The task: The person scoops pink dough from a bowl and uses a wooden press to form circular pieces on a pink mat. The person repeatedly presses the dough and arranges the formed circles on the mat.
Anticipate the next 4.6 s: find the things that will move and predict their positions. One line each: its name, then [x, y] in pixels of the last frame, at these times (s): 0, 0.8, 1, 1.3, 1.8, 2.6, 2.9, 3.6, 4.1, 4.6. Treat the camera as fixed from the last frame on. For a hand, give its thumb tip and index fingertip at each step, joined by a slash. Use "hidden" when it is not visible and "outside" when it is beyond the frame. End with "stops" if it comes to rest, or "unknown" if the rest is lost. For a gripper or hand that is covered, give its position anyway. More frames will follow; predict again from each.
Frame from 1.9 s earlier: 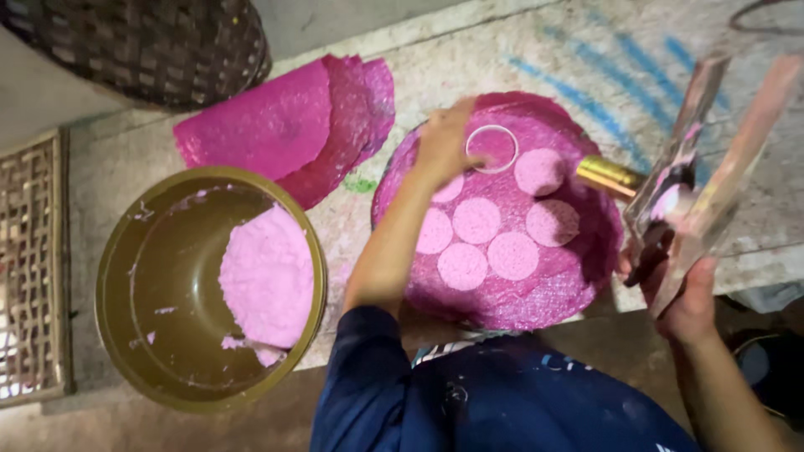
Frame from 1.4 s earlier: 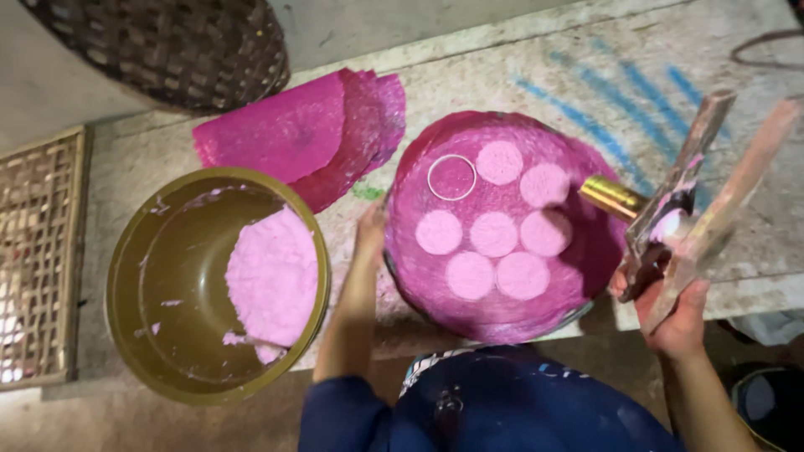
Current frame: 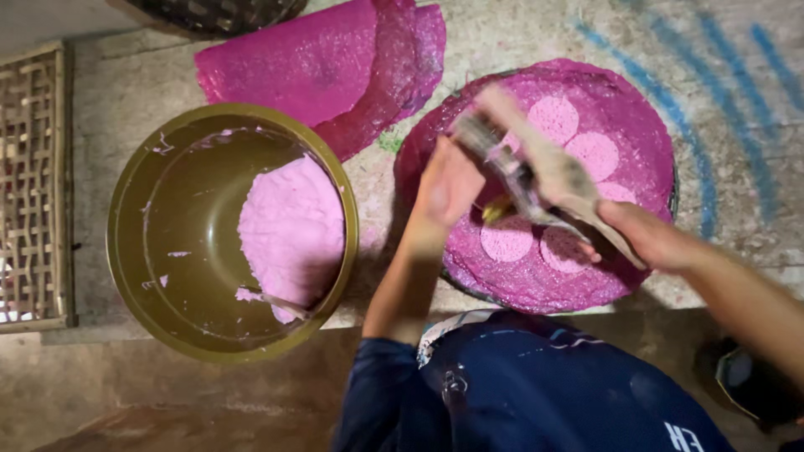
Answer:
wooden dough press with brass nozzle: [540, 180] [506, 165] [505, 151] [493, 155] [501, 147] [544, 125] [621, 130] [718, 156] [719, 140] [764, 160]
white ring mold: [490, 186] [490, 186] [490, 186] [490, 186] [490, 186] [490, 186] [499, 187] [465, 199] hidden hidden
round pink mat with eight dough circles: [553, 188] [553, 188] [553, 188] [553, 188] [553, 188] [553, 188] [553, 188] [553, 188] [553, 188] [571, 188]
left hand: [459, 142]/[485, 108] [408, 118]/[434, 136] [404, 100]/[431, 120] [390, 97]/[420, 118] [402, 90]/[430, 108] [460, 188]/[456, 157] [476, 217]/[487, 184] [483, 216]/[432, 158] [448, 285]/[415, 250] [482, 232]/[473, 209]
right hand: [598, 204]/[581, 244] [544, 169]/[565, 194] [543, 160]/[559, 168] [532, 165]/[535, 176] [541, 151]/[554, 168] [587, 145]/[581, 170] [658, 175]/[613, 190] [729, 222]/[681, 224] [708, 183]/[742, 188] [723, 183]/[735, 167]

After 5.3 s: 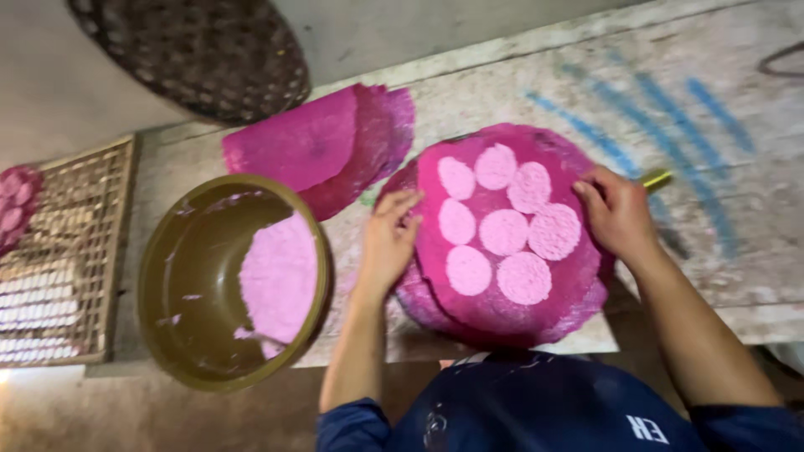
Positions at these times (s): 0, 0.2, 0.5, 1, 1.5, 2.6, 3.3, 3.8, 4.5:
wooden dough press with brass nozzle: [647, 188] [647, 188] [647, 188] [647, 188] [631, 184] [547, 175] outside [156, 393] [104, 373]
white ring mold: hidden hidden [410, 303] [410, 303] [392, 299] [448, 254] [453, 281] stops
round pink mat with eight dough circles: [505, 229] [546, 196] [653, 126] [669, 97] [669, 97] [669, 97] [669, 97] hidden hidden
left hand: [418, 219]/[422, 193] [464, 171]/[473, 140] [576, 96]/[597, 62] [569, 123]/[570, 102] [386, 293]/[370, 285] [435, 266]/[439, 240] [411, 413]/[424, 386] [208, 395]/[233, 369] [185, 345]/[173, 340]
right hand: [578, 186]/[580, 184] [645, 141]/[646, 141] [790, 75]/[795, 76] [759, 149]/[783, 128] [626, 251]/[641, 206] [583, 245]/[580, 239] [460, 406]/[465, 358] [257, 247]/[227, 273] [274, 323]/[290, 308]

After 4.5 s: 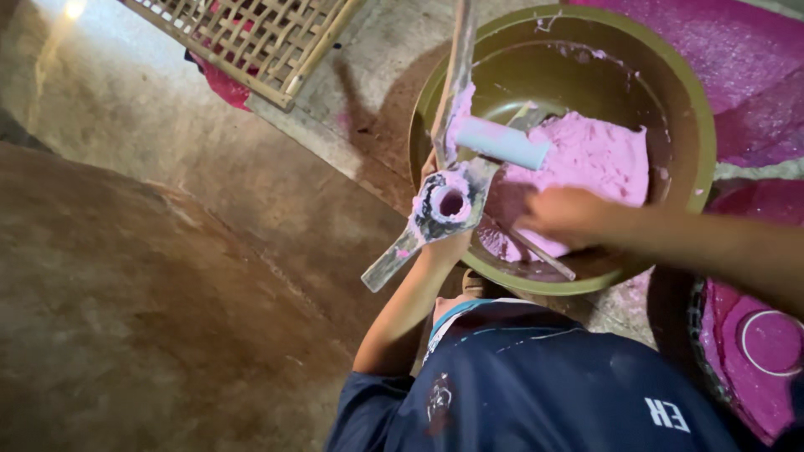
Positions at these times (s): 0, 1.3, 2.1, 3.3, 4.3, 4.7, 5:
wooden dough press with brass nozzle: [450, 182] [511, 202] [502, 203] [434, 155] [460, 137] [421, 99] [722, 242]
thin dough spatula: [534, 249] [609, 187] [566, 227] [587, 173] [544, 185] [551, 214] hidden
left hand: [475, 194]/[465, 177] [528, 216]/[519, 163] [516, 211]/[520, 181] [461, 172]/[430, 126] [459, 128]/[430, 71] [451, 138]/[443, 109] [608, 288]/[633, 270]
right hand: [527, 225]/[546, 220] [662, 197]/[648, 181] [582, 233]/[571, 217] [638, 210]/[619, 171] [558, 203]/[537, 172] [577, 230]/[557, 195] outside

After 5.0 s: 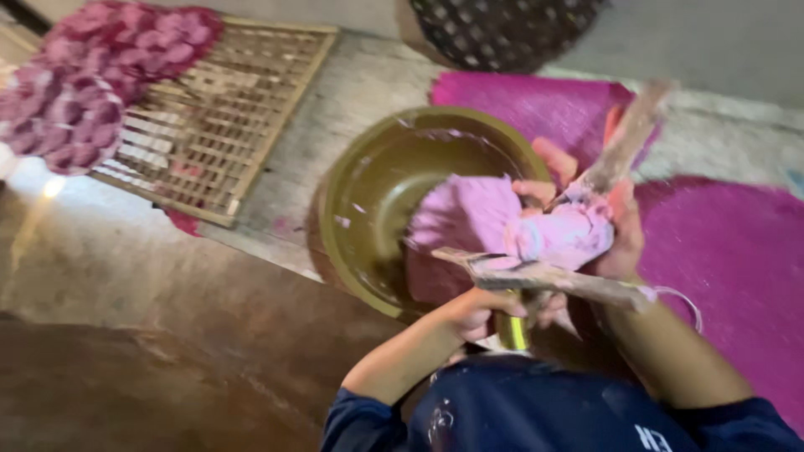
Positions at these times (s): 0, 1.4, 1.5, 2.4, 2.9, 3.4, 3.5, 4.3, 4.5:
wooden dough press with brass nozzle: [559, 245] [721, 272] [705, 265] [678, 245] [686, 249] [684, 246] [707, 257] [798, 286] [714, 267]
white ring mold: [673, 314] [673, 314] [673, 314] [673, 314] [673, 314] [673, 314] [673, 314] [665, 244] [648, 253]
left hand: [520, 307]/[539, 288] [623, 174]/[640, 183] [607, 171]/[621, 179] [605, 160]/[617, 172] [611, 170]/[622, 178] [626, 154]/[655, 169] [639, 214]/[650, 210] [675, 254]/[671, 209] [643, 174]/[696, 176]
right hand: [634, 194]/[604, 123] [784, 304]/[768, 363] [759, 292]/[743, 340] [718, 280]/[711, 315] [727, 279]/[729, 325] [724, 296]/[698, 305] [761, 309]/[715, 320] outside/[759, 334] [764, 314]/[726, 359]

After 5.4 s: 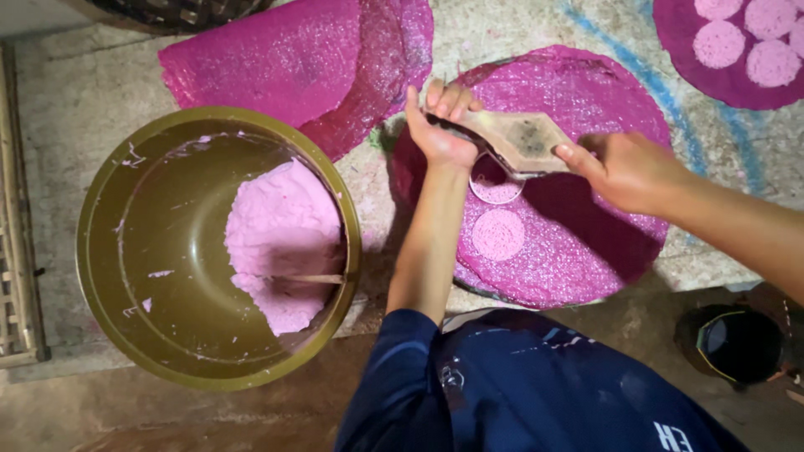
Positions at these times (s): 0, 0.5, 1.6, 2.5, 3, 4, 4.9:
wooden dough press with brass nozzle: [518, 142] [515, 151] [614, 125] [693, 360] [594, 448] [139, 447] [198, 420]
white ring mold: [496, 177] [496, 177] [504, 169] [493, 104] stops
thin dough spatula: [305, 277] [305, 277] [305, 277] [305, 277] [305, 277] [269, 268] [278, 318]
left hand: [409, 87]/[432, 108] [412, 97]/[431, 110] [527, 196]/[480, 133] [675, 387]/[701, 324] [489, 418]/[500, 390] [166, 418]/[131, 428] [244, 407]/[160, 414]
right hand: [562, 149]/[579, 158] [560, 154]/[581, 186] [678, 177]/[625, 188] outside outside/[696, 431] [297, 283]/[294, 277] [293, 370]/[277, 349]

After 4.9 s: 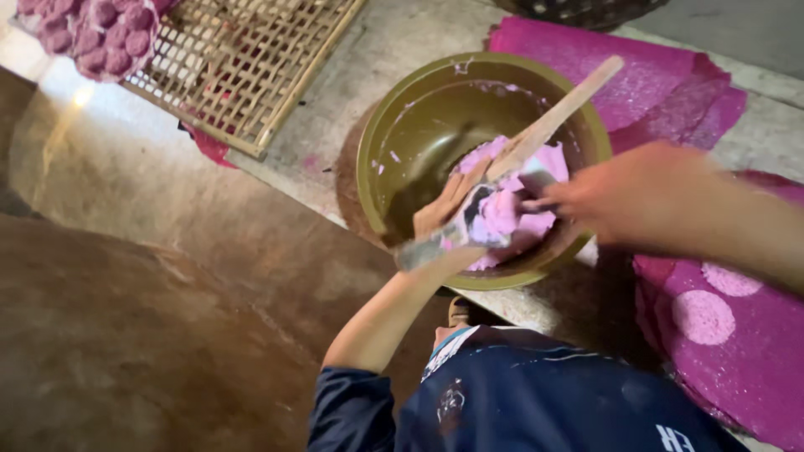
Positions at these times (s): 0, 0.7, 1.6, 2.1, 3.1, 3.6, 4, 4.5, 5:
wooden dough press with brass nozzle: [484, 203] [470, 210] [410, 150] [573, 199] outside outside outside outside [770, 257]
white ring mold: [756, 214] [756, 214] [756, 214] [756, 214] [756, 214] [756, 214] [756, 214] [667, 254] hidden
round tray stacked with pink mats: [731, 314] [731, 314] [731, 314] [731, 314] [731, 314] [745, 283] outside [765, 267] [765, 267]
thin dough spatula: [538, 203] [509, 222] [480, 220] [472, 220] [459, 220] stops
left hand: [504, 225]/[486, 175] [478, 220]/[474, 174] [426, 147]/[384, 119] [533, 268]/[555, 239] [790, 312]/outside [671, 223]/[632, 189] [699, 282]/[714, 206] [676, 274]/[706, 203] [699, 133]/[738, 145]
right hand: [585, 220]/[562, 207] [552, 238]/[541, 214] [510, 245]/[495, 220] [676, 165]/[582, 115] outside outside outside outside outside/[775, 340]

